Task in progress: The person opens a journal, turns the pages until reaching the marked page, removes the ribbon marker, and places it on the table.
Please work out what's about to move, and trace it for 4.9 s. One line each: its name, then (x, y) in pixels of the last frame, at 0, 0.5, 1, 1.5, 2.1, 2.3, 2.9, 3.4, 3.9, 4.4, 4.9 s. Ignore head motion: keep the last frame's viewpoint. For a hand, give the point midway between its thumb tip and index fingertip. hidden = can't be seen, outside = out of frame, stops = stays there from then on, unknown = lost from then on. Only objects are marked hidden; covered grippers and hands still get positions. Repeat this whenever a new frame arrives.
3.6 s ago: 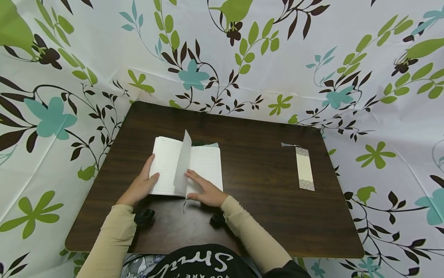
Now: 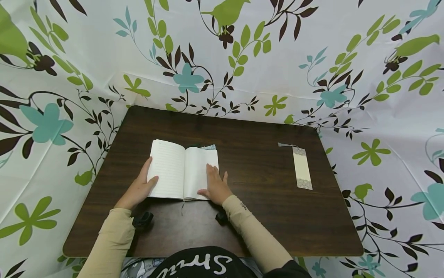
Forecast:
right hand: (199, 179) (187, 175) (166, 196) (180, 191) (199, 185) (202, 185) (203, 187) unknown

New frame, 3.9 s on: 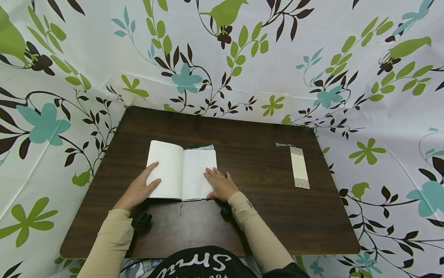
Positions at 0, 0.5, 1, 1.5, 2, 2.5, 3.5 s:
pale green bookmark with tassel: hidden hidden hidden (192, 169) (192, 169) (193, 171) (213, 170)
right hand: (202, 187) (202, 180) (196, 179) (185, 178) (172, 201) (182, 190) (213, 179)

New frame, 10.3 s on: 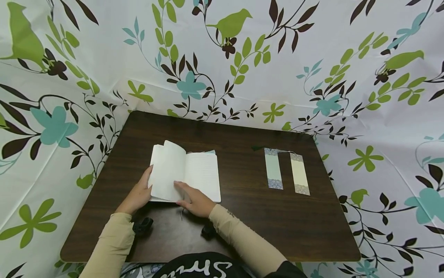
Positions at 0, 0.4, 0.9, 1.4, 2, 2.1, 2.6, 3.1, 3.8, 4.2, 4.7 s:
right hand: (171, 193) (169, 203) (172, 201) (194, 191) (209, 188) (210, 189) (207, 189) (206, 183) (189, 185) (173, 204) (174, 201)

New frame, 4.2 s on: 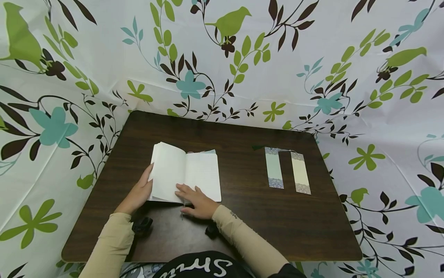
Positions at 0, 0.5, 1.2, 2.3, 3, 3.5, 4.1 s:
right hand: (173, 203) (174, 200) (186, 193) (210, 188) (208, 182) (196, 181) (179, 200)

